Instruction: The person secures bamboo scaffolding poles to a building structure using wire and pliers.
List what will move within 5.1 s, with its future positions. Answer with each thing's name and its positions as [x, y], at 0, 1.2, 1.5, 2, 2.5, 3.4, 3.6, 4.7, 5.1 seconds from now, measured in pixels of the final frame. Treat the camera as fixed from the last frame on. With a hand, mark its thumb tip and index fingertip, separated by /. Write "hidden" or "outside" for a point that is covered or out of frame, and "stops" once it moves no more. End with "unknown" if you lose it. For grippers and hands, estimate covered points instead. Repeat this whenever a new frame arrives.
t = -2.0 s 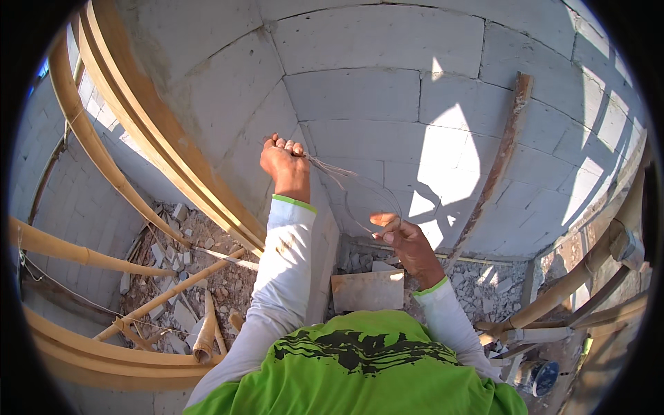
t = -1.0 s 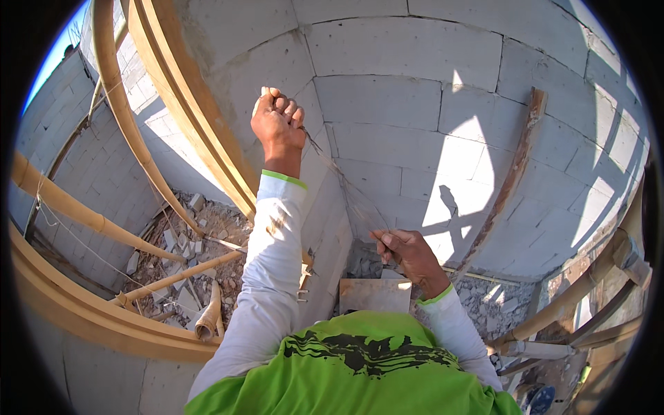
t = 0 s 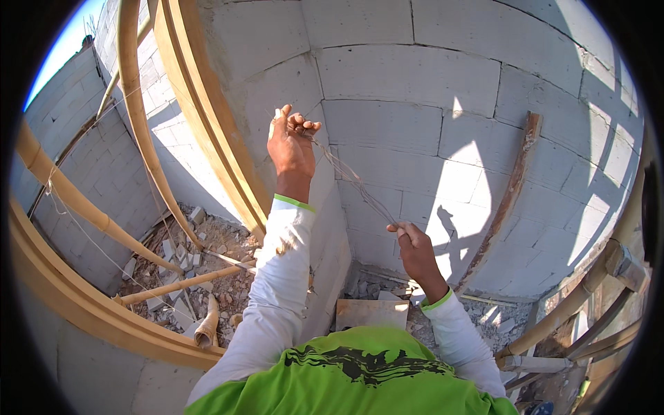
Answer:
bundle of thin tie wire: [348, 174] [380, 204] [379, 202] [376, 224] [374, 218] [389, 214] [403, 219] [425, 168] [487, 2]
left hand: [280, 113]/[294, 116] [362, 159]/[365, 175] [350, 163]/[357, 174] [340, 176]/[346, 189] [334, 177]/[334, 197] [368, 137]/[382, 159] [375, 141]/[393, 159] [403, 150]/[394, 165] outside/[442, 17]
right hand: [399, 231]/[391, 231] [408, 217]/[409, 222] [419, 227]/[404, 244] [443, 242]/[439, 239] [436, 241]/[429, 254] [400, 286]/[390, 282] [405, 283]/[397, 281] [446, 207]/[445, 196] [532, 47]/[527, 41]

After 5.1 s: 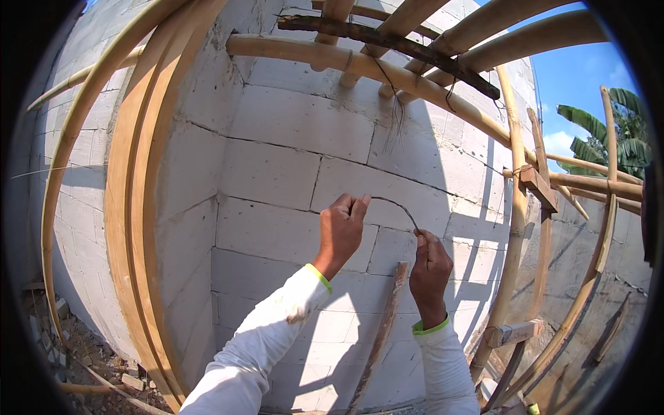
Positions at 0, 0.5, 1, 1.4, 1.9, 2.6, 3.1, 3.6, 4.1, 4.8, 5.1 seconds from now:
bundle of thin tie wire: [399, 206] [537, 54] [455, 27] [416, 2] hidden hidden [425, 39] [421, 49] [401, 64] [402, 64] [396, 65]
left hand: [369, 201]/[359, 214] [338, 132]/[330, 116] [283, 140]/[284, 136] [308, 98]/[309, 100] [346, 57]/[347, 61] [359, 52]/[358, 46] [367, 44]/[368, 49] [385, 57]/[387, 64] [385, 57]/[390, 63] [393, 61]/[395, 63] [396, 67]/[395, 67]
right hand: [423, 240]/[420, 234] [538, 109]/[536, 99] [449, 39]/[453, 38] [451, 24]/[448, 19] [451, 20]/[450, 20] [433, 23]/[428, 25] [435, 44]/[435, 42] [430, 46]/[432, 47] [410, 62]/[412, 61] [410, 61]/[409, 58] [404, 60]/[406, 57]

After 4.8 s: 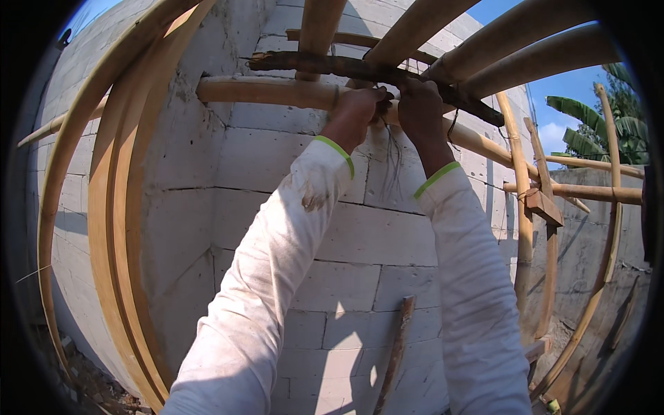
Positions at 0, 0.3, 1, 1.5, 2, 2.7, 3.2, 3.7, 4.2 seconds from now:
bundle of thin tie wire: [394, 93] [387, 96] [395, 87] [388, 82] [381, 77] [381, 79] hidden hidden hidden
left hand: [383, 90]/[386, 93] [387, 100]/[386, 99] [392, 89]/[395, 98] [387, 92]/[386, 88] [382, 40]/[365, 42] [184, 335]/[189, 337] outside outside outside
right hand: [403, 90]/[401, 85] [396, 89]/[398, 85] [395, 97]/[399, 85] [377, 92]/[381, 90] [388, 76]/[384, 88] [394, 88]/[381, 83] [256, 412]/[254, 414] outside outside

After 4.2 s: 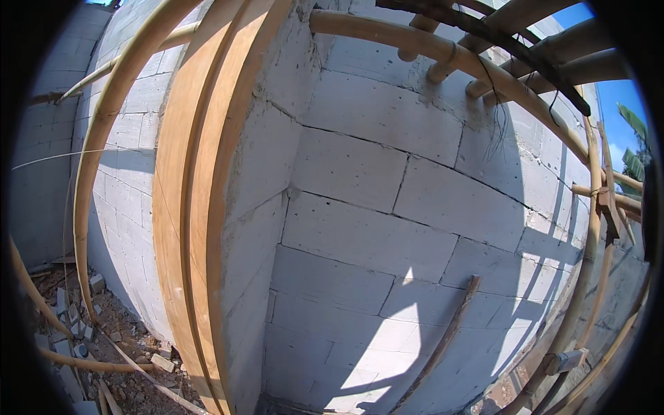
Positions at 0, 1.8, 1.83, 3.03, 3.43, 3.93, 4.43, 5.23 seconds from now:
black long-handled pliers: hidden [538, 89] [540, 90] [528, 98] [550, 104] [546, 85] [548, 82] [534, 79]
left hand: outside [501, 114]/[500, 133] [503, 114]/[503, 134] [531, 85]/[516, 92] [546, 78]/[547, 92] [539, 78]/[541, 86] [550, 87]/[551, 88] [539, 72]/[538, 80]
right hand: outside [515, 103]/[507, 98] [515, 103]/[508, 98] [515, 111]/[501, 103] [528, 116]/[517, 118] [535, 137]/[552, 116] [564, 130]/[559, 105] [526, 126]/[528, 116]

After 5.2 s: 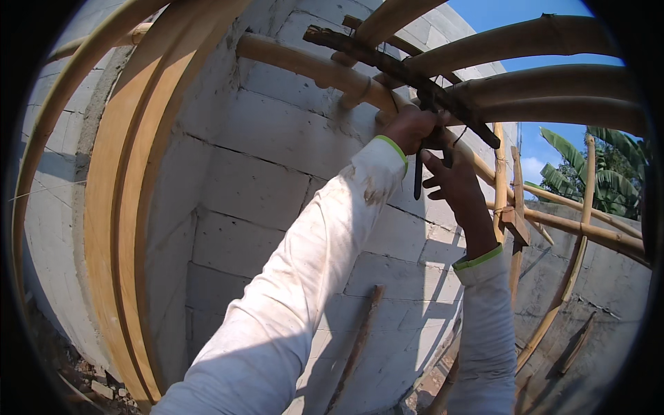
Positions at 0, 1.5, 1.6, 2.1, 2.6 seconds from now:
black long-handled pliers: [431, 135] [427, 136] [428, 138] [440, 142] [454, 119]
left hand: [448, 114]/[446, 120] [446, 126]/[436, 128] [450, 124]/[439, 128] [459, 128]/[451, 127] [465, 132]/[455, 130]
right hand: [421, 166]/[427, 154] [418, 156]/[411, 150] [421, 156]/[412, 151] [435, 159]/[428, 157] [470, 156]/[485, 132]

